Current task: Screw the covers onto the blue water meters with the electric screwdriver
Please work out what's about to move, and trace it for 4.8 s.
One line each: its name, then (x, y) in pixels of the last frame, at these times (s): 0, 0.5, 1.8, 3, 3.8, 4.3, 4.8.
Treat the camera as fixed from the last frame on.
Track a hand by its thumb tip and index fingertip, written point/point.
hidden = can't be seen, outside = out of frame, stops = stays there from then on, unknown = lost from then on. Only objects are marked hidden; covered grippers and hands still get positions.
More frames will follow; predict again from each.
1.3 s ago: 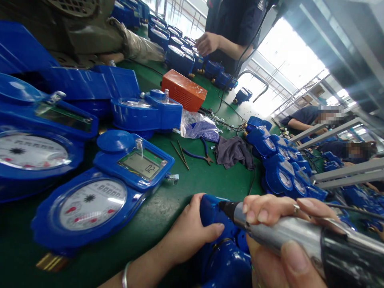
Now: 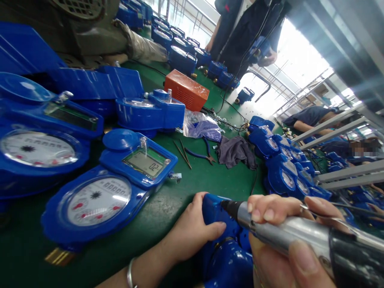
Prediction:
silver and black electric screwdriver: (303, 237) (305, 239) (301, 239) (294, 242) (296, 246) (354, 259) outside
blue water meter with brass fittings: (227, 245) (227, 244) (227, 244) (226, 245) (227, 244) (227, 244) (229, 237)
left hand: (222, 225)/(210, 198) (222, 226)/(211, 199) (220, 226)/(211, 199) (220, 229)/(210, 200) (219, 228)/(210, 199) (219, 225)/(210, 197) (222, 211)/(209, 191)
right hand: (301, 245)/(318, 207) (306, 252)/(317, 206) (294, 250)/(318, 218) (292, 258)/(312, 220) (305, 269)/(326, 239) unknown

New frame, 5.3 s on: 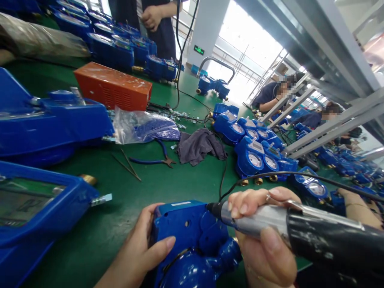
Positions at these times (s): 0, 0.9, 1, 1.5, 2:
silver and black electric screwdriver: (288, 227) (278, 221) (282, 222) (280, 224) (281, 225)

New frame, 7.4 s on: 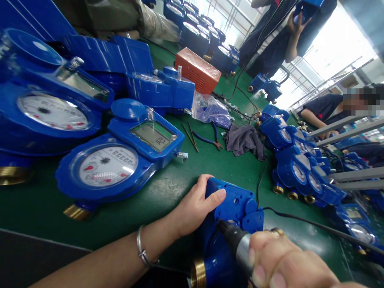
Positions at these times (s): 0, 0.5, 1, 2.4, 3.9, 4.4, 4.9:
silver and black electric screwdriver: hidden hidden (381, 244) (312, 214) outside outside outside
left hand: (223, 190)/(217, 183) (223, 189)/(216, 182) (220, 183)/(216, 178) (203, 167)/(224, 178) (224, 219)/(216, 172) (225, 222)/(215, 170) (226, 224)/(216, 171)

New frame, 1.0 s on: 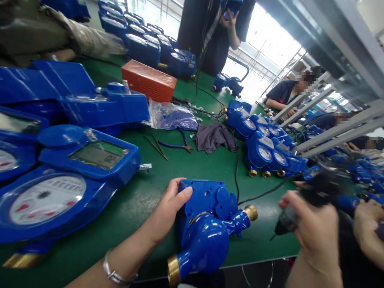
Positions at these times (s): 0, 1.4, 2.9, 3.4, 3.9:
silver and black electric screwdriver: (312, 196) (269, 189) (320, 255) (295, 264) (280, 256)
left hand: (189, 187)/(189, 184) (166, 177)/(195, 181) (194, 220)/(187, 177) (194, 222)/(185, 176) (195, 223)/(186, 177)
right hand: (273, 191)/(280, 189) (192, 203)/(195, 184) outside/(352, 269) (339, 272)/(300, 284) (271, 265)/(294, 235)

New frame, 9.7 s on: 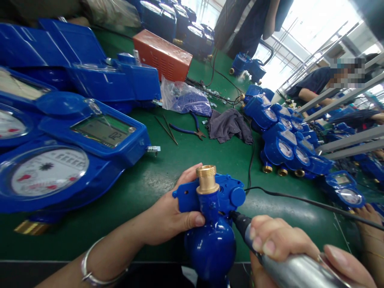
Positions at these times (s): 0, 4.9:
silver and black electric screwdriver: (291, 264) (232, 152)
blue water meter with brass fittings: (209, 224) (215, 195)
left hand: (205, 222)/(206, 170) (196, 185)/(186, 168)
right hand: (278, 277)/(275, 266) (240, 206)/(228, 187)

